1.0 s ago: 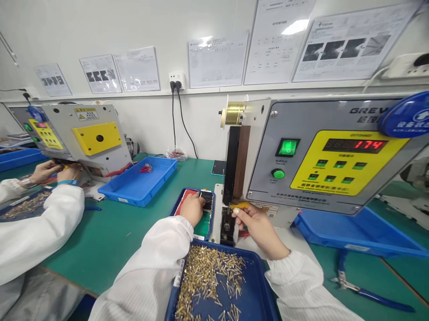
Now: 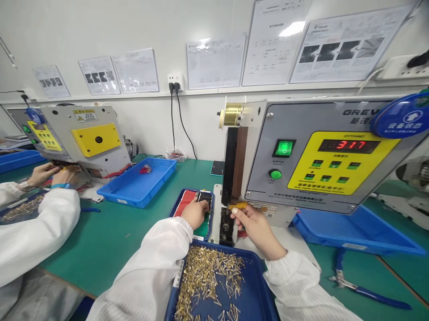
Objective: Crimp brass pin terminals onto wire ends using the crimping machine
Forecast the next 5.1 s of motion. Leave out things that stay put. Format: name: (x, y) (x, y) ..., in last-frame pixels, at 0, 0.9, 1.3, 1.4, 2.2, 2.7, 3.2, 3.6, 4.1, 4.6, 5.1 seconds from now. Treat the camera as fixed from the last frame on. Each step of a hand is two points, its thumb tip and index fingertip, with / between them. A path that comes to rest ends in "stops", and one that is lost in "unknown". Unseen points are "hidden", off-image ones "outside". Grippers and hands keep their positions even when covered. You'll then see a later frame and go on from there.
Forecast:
short insulated wires: (206, 207) (220, 205) stops
left hand: (206, 207)/(207, 211) (215, 204)/(220, 205) stops

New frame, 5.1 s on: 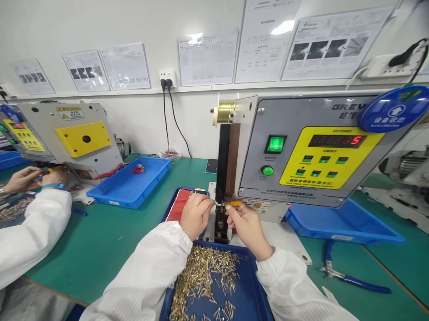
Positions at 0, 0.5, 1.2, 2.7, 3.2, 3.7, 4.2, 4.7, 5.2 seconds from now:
right hand: (227, 204)/(228, 212) (227, 204)/(229, 212) (226, 204)/(228, 212) (231, 240)/(240, 249) (227, 263)/(229, 265) (229, 264)/(233, 268) (233, 264)/(230, 267) (228, 262)/(229, 263) (230, 255)/(228, 258)

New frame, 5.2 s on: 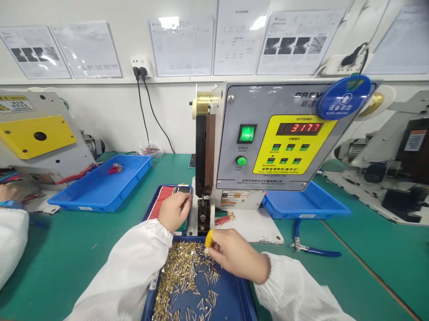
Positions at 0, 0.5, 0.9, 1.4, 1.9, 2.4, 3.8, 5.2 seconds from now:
brass pin terminal: (205, 252) (206, 252) (206, 250) (205, 251) (204, 250) (204, 250) (205, 203) (205, 200)
left hand: (190, 198)/(193, 197) (161, 199)/(164, 199) (161, 198)/(163, 197) (160, 197)/(162, 199) (162, 197)/(164, 199) (163, 195)/(164, 198) (181, 206)/(182, 209) (180, 205)/(182, 209)
right hand: (212, 248)/(210, 251) (212, 248)/(209, 251) (213, 247)/(210, 249) (209, 248)/(212, 251) (209, 248)/(213, 253) (209, 247)/(214, 253) (207, 201)/(209, 205) (208, 199)/(210, 204)

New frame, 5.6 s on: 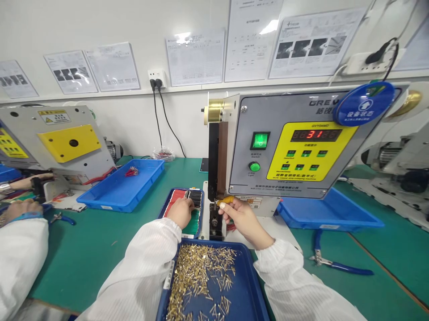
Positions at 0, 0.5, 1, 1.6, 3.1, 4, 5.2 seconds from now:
short insulated wires: (192, 205) (190, 198) (191, 198) (192, 199) (200, 199) stops
left hand: (191, 206)/(193, 210) (191, 200)/(193, 203) (191, 201)/(193, 204) (191, 201)/(194, 204) (198, 200)/(202, 200) stops

